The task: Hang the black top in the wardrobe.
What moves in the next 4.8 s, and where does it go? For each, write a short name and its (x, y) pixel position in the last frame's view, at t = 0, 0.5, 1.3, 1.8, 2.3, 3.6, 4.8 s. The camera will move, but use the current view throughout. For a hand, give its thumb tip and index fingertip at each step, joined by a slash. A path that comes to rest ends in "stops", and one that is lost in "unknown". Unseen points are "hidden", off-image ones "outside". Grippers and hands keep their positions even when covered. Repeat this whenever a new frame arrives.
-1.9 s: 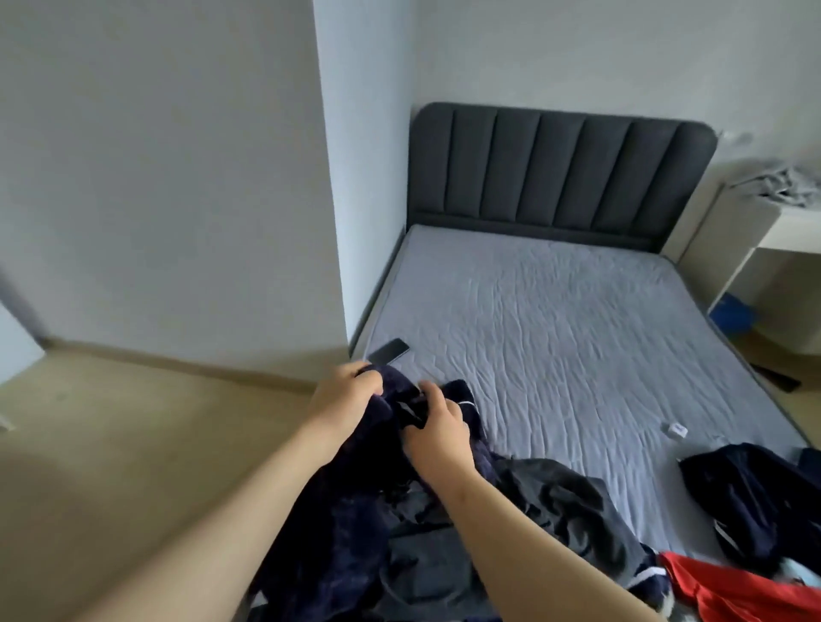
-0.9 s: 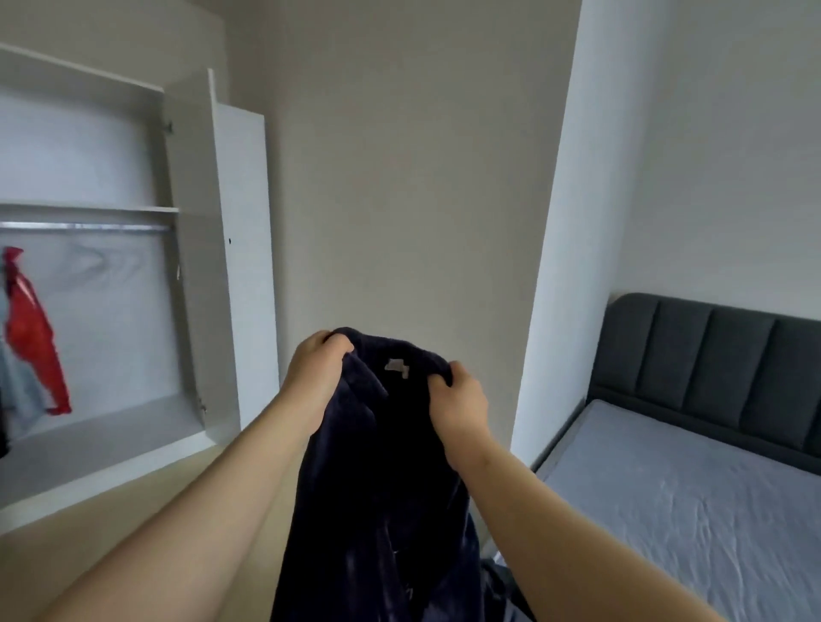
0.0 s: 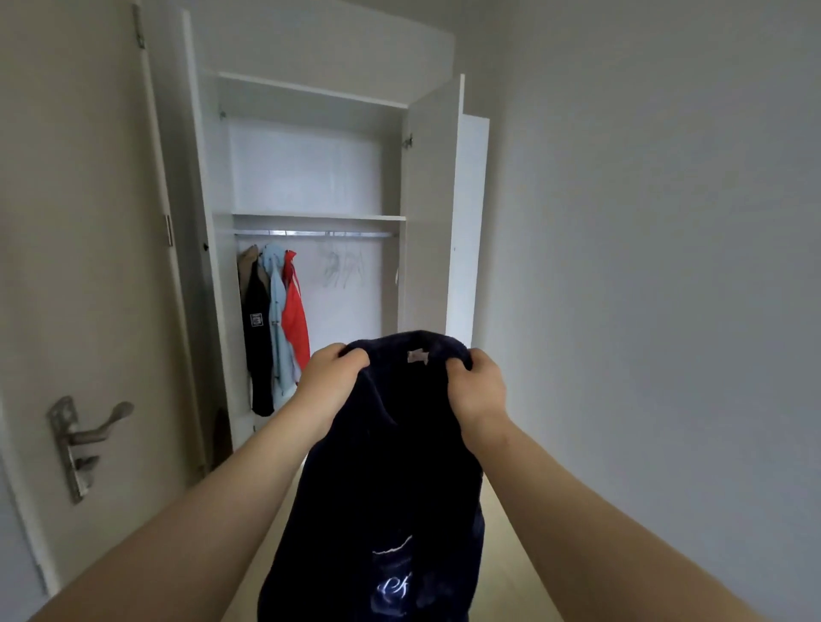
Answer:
black velvet top: (391, 481) (350, 407) (339, 334) (316, 316) (320, 299) (296, 289) (315, 306)
white wire hanger: hidden hidden hidden (326, 264) (326, 264) (322, 260) (335, 286)
left hand: (364, 357)/(368, 364) (324, 330)/(328, 334) (321, 295)/(322, 299) (306, 282)/(307, 284) (308, 274)/(309, 274) (296, 266)/(296, 268) (316, 283)/(317, 284)
right hand: (456, 361)/(445, 362) (392, 334)/(384, 336) (359, 298)/(355, 299) (339, 292)/(336, 295) (328, 283)/(328, 284) (328, 269)/(325, 258) (336, 299)/(338, 299)

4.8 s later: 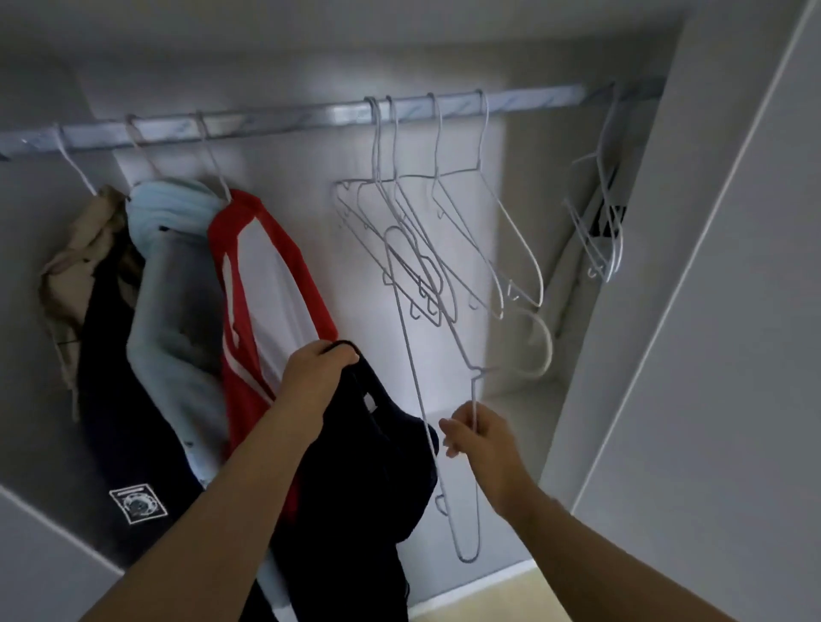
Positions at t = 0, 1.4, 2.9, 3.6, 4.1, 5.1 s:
black velvet top: (359, 487) (362, 556) (464, 555) (380, 550) (347, 562) (421, 565)
white wire hanger: (443, 391) (515, 510) (578, 394) (458, 397) (367, 423) (461, 405)
left hand: (354, 351)/(357, 357) (303, 347)/(300, 339) (486, 366)/(459, 372) (353, 346)/(328, 349) (295, 402)/(251, 438) (360, 442)/(356, 397)
right hand: (440, 421)/(454, 437) (525, 443)/(563, 504) (542, 387)/(562, 382) (524, 490)/(527, 481) (528, 441)/(537, 438) (530, 393)/(535, 391)

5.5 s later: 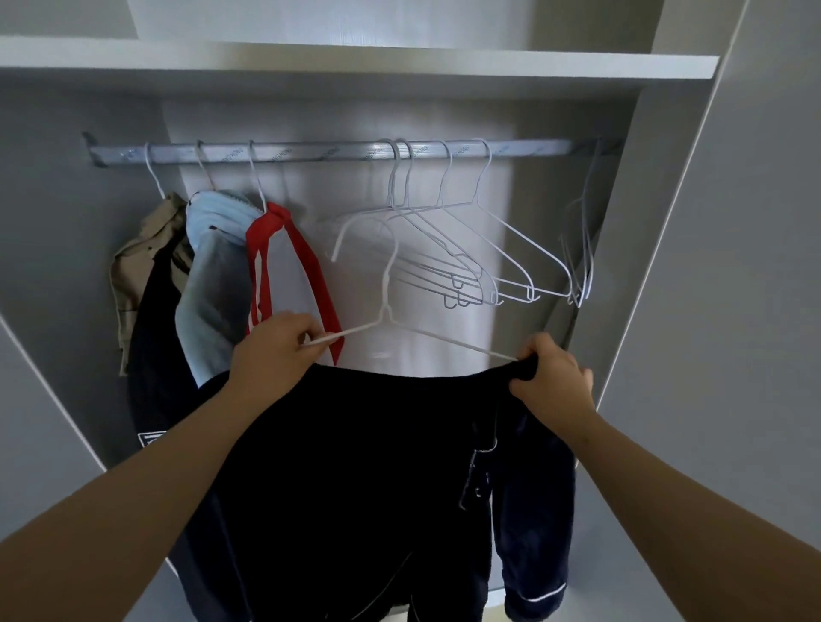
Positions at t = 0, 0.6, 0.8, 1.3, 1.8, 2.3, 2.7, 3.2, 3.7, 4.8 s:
black velvet top: (378, 481) (381, 511) (388, 514) (397, 510) (392, 513) (423, 518) (437, 485) (391, 369) (323, 303) (318, 346)
white wire hanger: (387, 336) (406, 373) (412, 371) (416, 354) (427, 362) (436, 373) (387, 337) (322, 210) (269, 154) (264, 195)
left hand: (332, 332)/(323, 347) (348, 418)/(340, 410) (357, 406)/(343, 395) (365, 360)/(347, 366) (341, 366)/(322, 376) (381, 379)/(377, 368) (330, 338)/(325, 334) (281, 268)/(283, 252) (270, 256)/(273, 242) (279, 285)/(262, 247)
right hand: (514, 381)/(518, 361) (455, 373)/(481, 394) (461, 373)/(486, 395) (527, 379)/(533, 373) (495, 361)/(511, 378) (489, 397)/(520, 397) (449, 379)/(466, 378) (370, 264)/(388, 261) (312, 194)/(319, 185) (305, 271)/(312, 258)

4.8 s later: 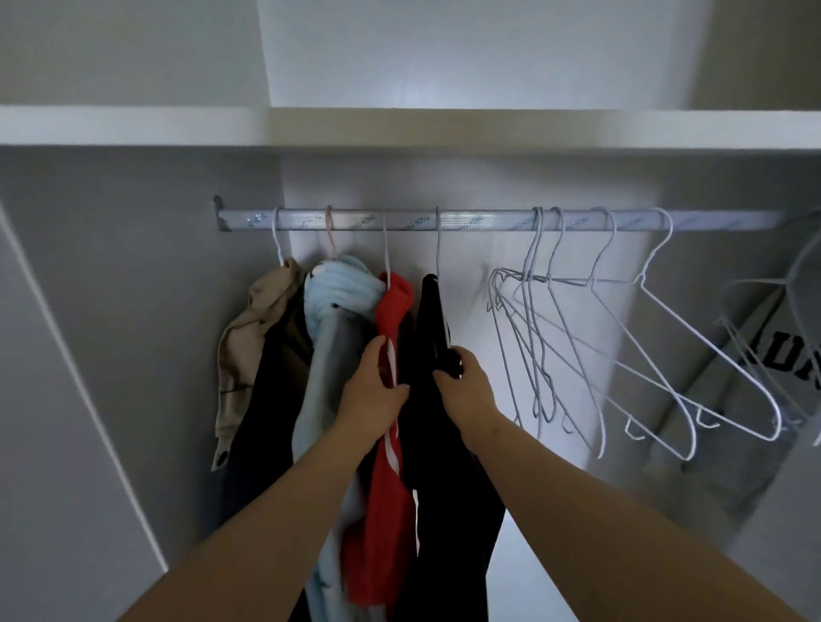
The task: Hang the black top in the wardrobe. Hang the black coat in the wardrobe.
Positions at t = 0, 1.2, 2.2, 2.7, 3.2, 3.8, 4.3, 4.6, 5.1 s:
black velvet top: (449, 468) (437, 434) (437, 434) hidden hidden hidden hidden hidden hidden
white wire hanger: (440, 301) (478, 580) hidden hidden hidden hidden hidden hidden hidden

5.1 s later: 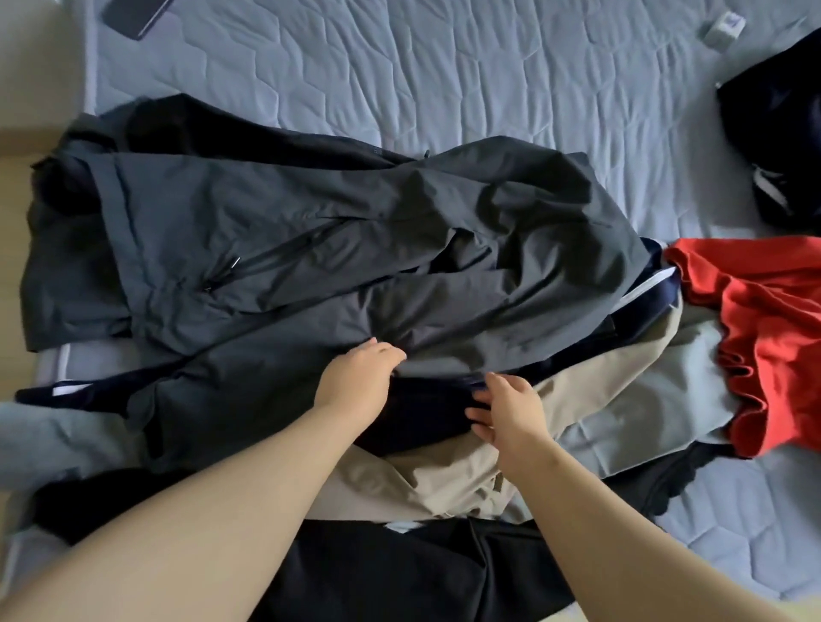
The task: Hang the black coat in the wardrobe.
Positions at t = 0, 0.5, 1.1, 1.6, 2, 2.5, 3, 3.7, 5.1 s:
black coat: (340, 276) (340, 295) (313, 361) (254, 368) (171, 392) hidden hidden hidden hidden
left hand: (375, 361)/(405, 337) (304, 427)/(322, 405) (326, 422)/(340, 391) (331, 444)/(269, 325) unknown
right hand: (489, 371)/(480, 377) (481, 407)/(450, 369) (501, 390)/(494, 396) (291, 390)/(281, 377) unknown

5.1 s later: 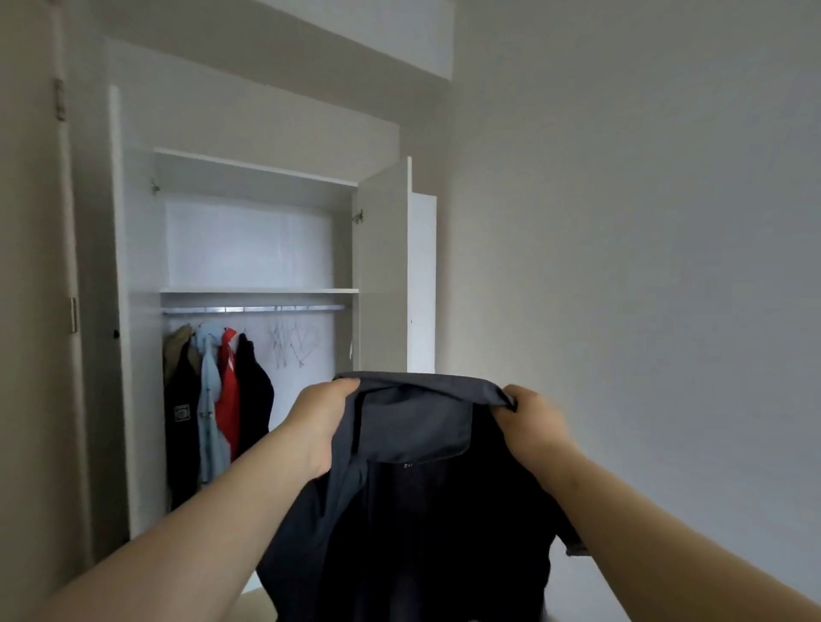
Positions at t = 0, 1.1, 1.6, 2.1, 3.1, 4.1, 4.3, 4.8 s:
black coat: (413, 500) (270, 385) (272, 370) (257, 363) (243, 362) (246, 371) stops
left hand: (361, 380)/(370, 391) (253, 361)/(250, 363) (252, 340)/(257, 343) (243, 327)/(245, 330) (236, 331)/(239, 332) (235, 339)/(237, 344) stops
right hand: (496, 401)/(498, 418) (320, 348)/(315, 350) (304, 347)/(302, 349) (277, 353)/(276, 350) (276, 351)/(277, 338) (285, 338)/(286, 341) (284, 334)/(284, 339) (267, 335)/(265, 338)

